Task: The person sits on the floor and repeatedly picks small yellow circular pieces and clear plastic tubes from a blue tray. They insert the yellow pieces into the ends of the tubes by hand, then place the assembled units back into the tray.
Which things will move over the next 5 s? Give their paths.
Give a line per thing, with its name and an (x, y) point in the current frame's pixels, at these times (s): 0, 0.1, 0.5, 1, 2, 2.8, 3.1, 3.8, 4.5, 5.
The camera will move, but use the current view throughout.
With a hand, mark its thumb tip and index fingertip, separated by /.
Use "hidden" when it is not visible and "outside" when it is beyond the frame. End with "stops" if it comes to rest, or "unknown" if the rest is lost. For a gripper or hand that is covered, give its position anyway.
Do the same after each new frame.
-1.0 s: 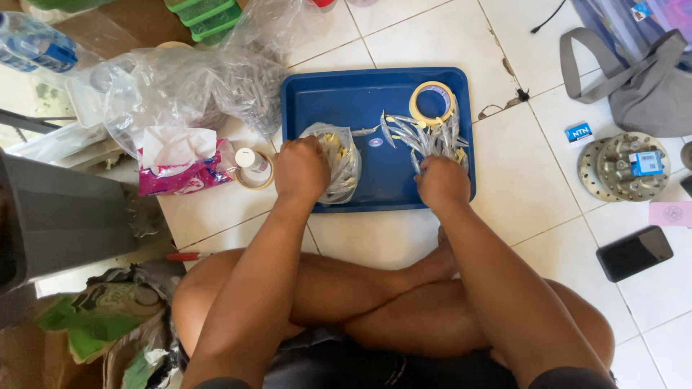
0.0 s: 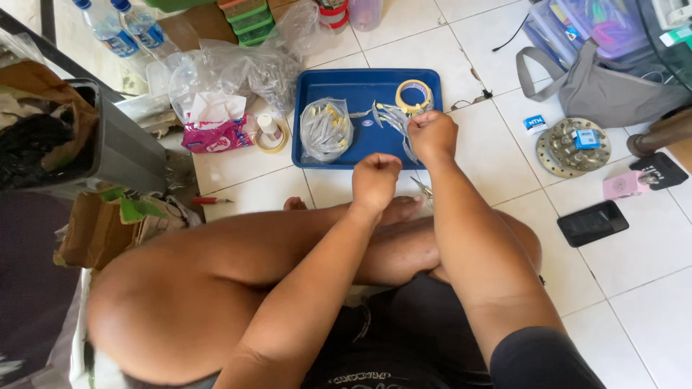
clear plastic tube with yellow tip: hidden hidden (407, 148) (387, 174) (404, 187) (396, 184) (398, 181) (391, 192) (397, 191) (391, 200)
left hand: (395, 163)/(399, 162) (398, 161)/(402, 159) (380, 178)/(384, 175) (394, 176)/(390, 165) (409, 196)/(406, 183) (393, 194)/(395, 183) (395, 189)/(397, 178) (395, 194)/(394, 182) (391, 191)/(398, 194) (382, 200)/(391, 204)
right hand: (411, 123)/(411, 122) (410, 124)/(410, 121) (419, 164)/(421, 161) (402, 188)/(403, 181) (416, 173)/(410, 169) (402, 171)/(407, 171) (405, 164)/(409, 167) (406, 175)/(411, 174) (418, 178)/(414, 176) (401, 188)/(400, 190)

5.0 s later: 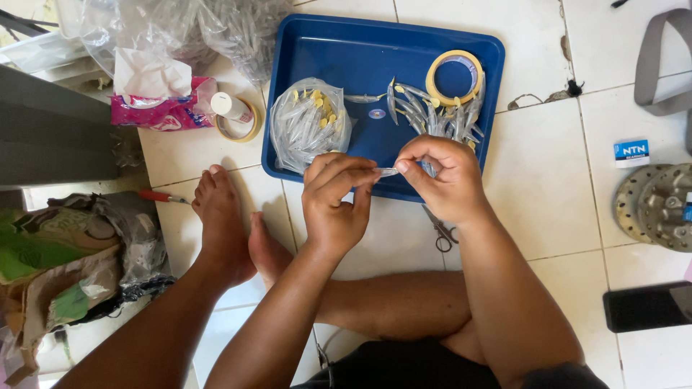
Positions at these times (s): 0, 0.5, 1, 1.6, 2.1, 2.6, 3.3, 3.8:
clear plastic tube with yellow tip: hidden hidden (451, 152) (457, 136) (399, 161) (391, 163) (386, 165) (382, 162)
left hand: (374, 170)/(382, 176) (287, 126)/(282, 122) (303, 136)/(305, 129) (376, 177)/(382, 171) (399, 172)/(400, 162) (398, 173)/(387, 158) (387, 169)/(383, 158) (376, 162)/(379, 160)
right hand: (398, 161)/(397, 162) (450, 144)/(453, 134) (448, 158)/(451, 145) (459, 145)/(457, 133) (407, 147)/(408, 136) (403, 148)/(403, 149) (405, 147)/(402, 147) (401, 153)/(399, 152)

